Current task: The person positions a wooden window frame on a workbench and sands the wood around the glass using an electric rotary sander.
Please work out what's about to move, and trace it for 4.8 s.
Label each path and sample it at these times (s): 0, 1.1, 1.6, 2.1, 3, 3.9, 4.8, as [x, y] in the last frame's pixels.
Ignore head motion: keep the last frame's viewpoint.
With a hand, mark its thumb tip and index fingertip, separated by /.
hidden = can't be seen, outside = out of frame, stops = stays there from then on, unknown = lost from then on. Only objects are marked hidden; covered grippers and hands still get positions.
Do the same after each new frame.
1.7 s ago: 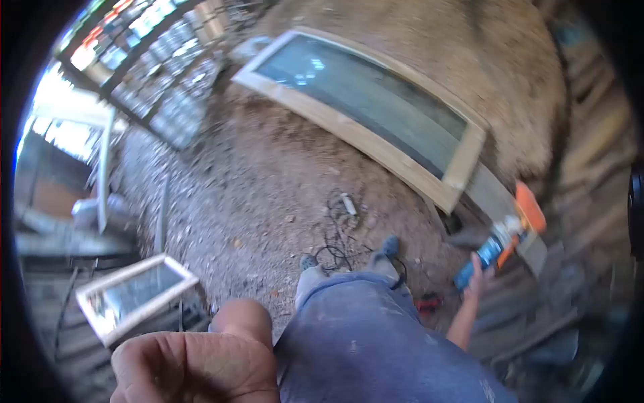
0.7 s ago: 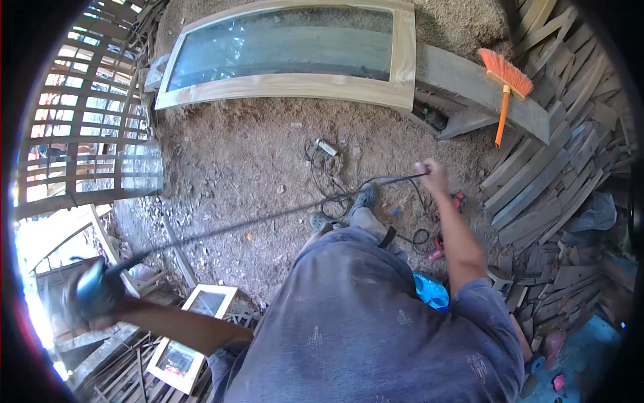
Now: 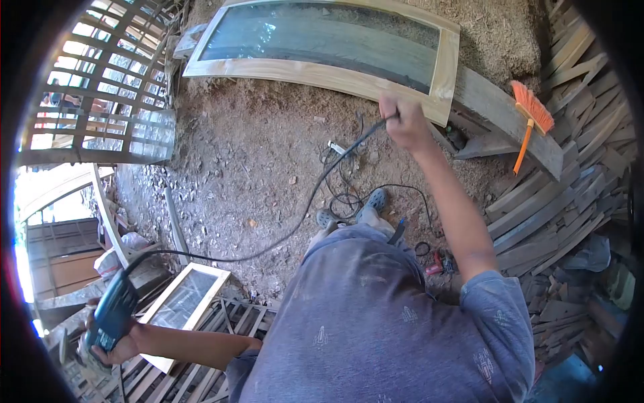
corded electric rotary sander: [106, 324] [427, 130] [482, 102] [464, 87] [502, 99] [498, 86] [500, 95]
long wooden window frame with glass: [324, 42] [324, 42] [324, 42] [324, 42] [337, 42] [343, 31] [351, 30]
left hand: [96, 353]/[83, 324] [420, 139]/[421, 133] [487, 106]/[480, 102] [481, 82]/[477, 85] [413, 87]/[389, 106] [409, 87]/[387, 103] [405, 90]/[382, 108]
right hand: [381, 96]/[389, 112] [448, 159]/[441, 118] [491, 132]/[491, 99] [478, 106]/[477, 92] [507, 117]/[505, 99] [504, 105]/[500, 86] [505, 114]/[501, 95]

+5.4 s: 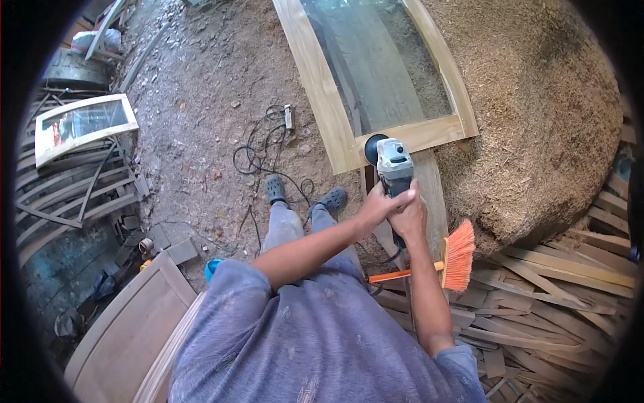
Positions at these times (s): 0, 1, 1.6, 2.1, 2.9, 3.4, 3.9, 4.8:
corded electric rotary sander: [394, 171] [394, 156] [372, 155] [385, 175] [363, 168] [368, 157] [370, 161] [391, 163]
left hand: [410, 191]/[403, 186] [415, 168]/[411, 166] [394, 164]/[392, 166] [410, 187]/[406, 183] [389, 177]/[387, 173] [391, 169]/[390, 167] [398, 173]/[395, 171] [416, 175]/[414, 173]
right hand: [389, 197]/[411, 180] [391, 187]/[404, 179] [375, 187]/[387, 178] [393, 206]/[402, 200] [376, 195]/[384, 185] [373, 193]/[383, 180] [378, 192]/[387, 183] [398, 196]/[405, 191]

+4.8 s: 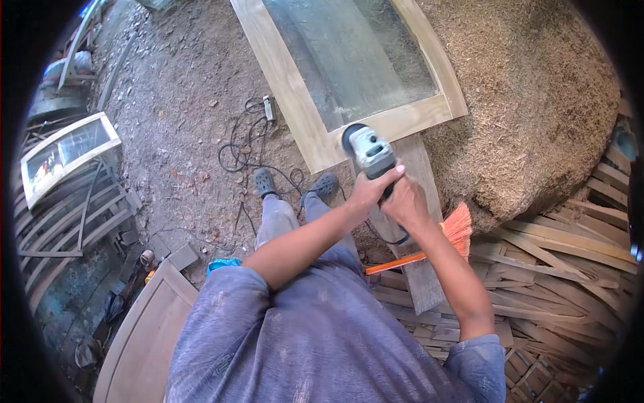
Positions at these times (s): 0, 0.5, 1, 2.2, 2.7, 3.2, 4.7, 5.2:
corded electric rotary sander: [373, 156] [389, 160] [412, 154] [378, 151] [432, 125] [385, 148] [430, 148] [458, 138]
long wooden window frame with glass: [345, 55] [345, 55] [345, 55] [345, 55] [345, 55] [340, 42] [349, 38] [353, 34]
left hand: [401, 168]/[399, 165] [414, 175]/[408, 171] [437, 166]/[431, 162] [404, 162]/[398, 160] [430, 146]/[419, 144] [268, 56]/[274, 67] [278, 63]/[270, 73] [278, 62]/[269, 72]
right hand: [384, 190]/[392, 184] [396, 193]/[404, 189] [415, 183]/[424, 180] [389, 184]/[398, 178] [430, 151]/[446, 133] [388, 180]/[406, 153] [430, 177]/[448, 159] [454, 161]/[470, 150]

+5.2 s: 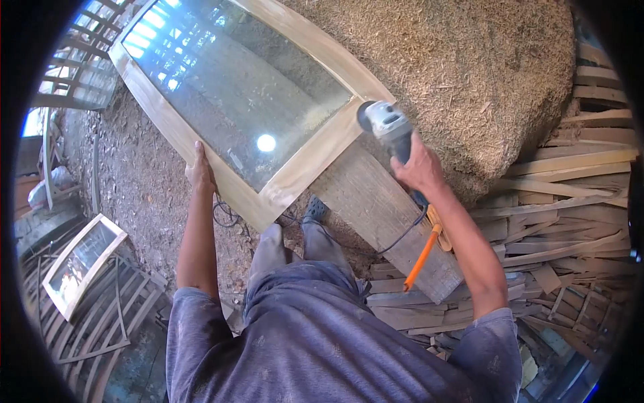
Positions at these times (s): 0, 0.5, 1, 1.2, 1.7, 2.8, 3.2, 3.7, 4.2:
corded electric rotary sander: [392, 131] [373, 150] [397, 128] [379, 137] [404, 114] [367, 137] [386, 110] [362, 120] [385, 103]
left hand: [200, 141]/[202, 149] [195, 149]/[185, 161] [223, 172]/[208, 188] [220, 160]/[216, 172] stops
right hand: [396, 158]/[412, 135] [379, 181]/[395, 154] [402, 156]/[415, 135] [390, 163]/[404, 138] [409, 141]/[424, 117] [383, 163]/[391, 133] [397, 139]/[409, 112] [377, 148]/[385, 120] [392, 131]/[406, 107]

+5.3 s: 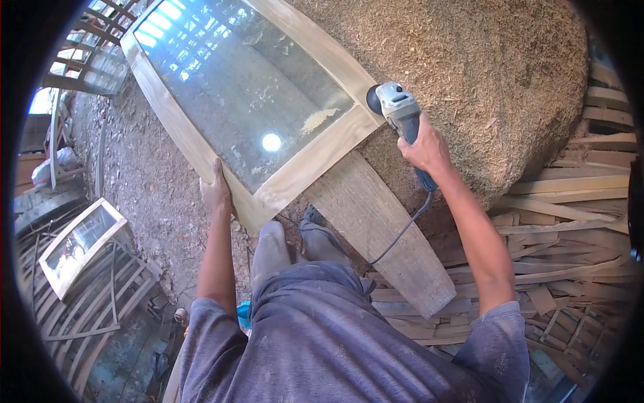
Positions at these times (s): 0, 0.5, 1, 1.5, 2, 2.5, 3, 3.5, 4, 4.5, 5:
corded electric rotary sander: [401, 112] [368, 153] [408, 129] [398, 130] [389, 126] [396, 106] [382, 118] [384, 115] [380, 119] [380, 151] [413, 117]
right hand: [403, 140]/[420, 118] [381, 183]/[393, 153] [414, 157]/[431, 132] [402, 163]/[417, 140] [397, 157]/[413, 130] [398, 135]/[416, 109] [389, 151]/[404, 124] [390, 145]/[406, 119] [390, 150]/[405, 123] [392, 180]/[404, 153] [411, 144]/[430, 127]

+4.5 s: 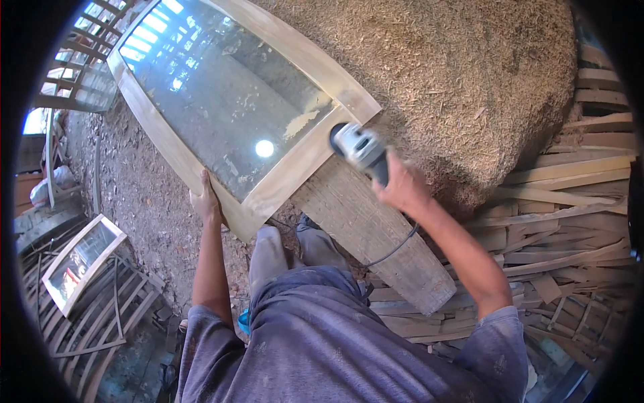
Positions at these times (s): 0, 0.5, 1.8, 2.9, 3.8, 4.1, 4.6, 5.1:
corded electric rotary sander: [363, 151] [395, 113] [372, 96] [388, 284] [251, 252] [221, 218] [208, 201] [239, 234]
long wooden window frame with glass: [226, 96] [226, 94] [225, 95] [220, 83] [208, 85] stops
left hand: [205, 170]/[205, 176] [205, 171]/[204, 177] [205, 170]/[204, 177] [210, 169]/[212, 171] [254, 274]/[264, 265] [219, 241]/[231, 233] [209, 222]/[219, 216] [237, 257]/[246, 250]
right hand: [377, 180]/[389, 151] [395, 141]/[414, 122] [375, 123]/[392, 99] [366, 293]/[391, 285] [231, 265]/[255, 266] [205, 233]/[223, 236] [186, 218]/[205, 221] [215, 242]/[235, 249]

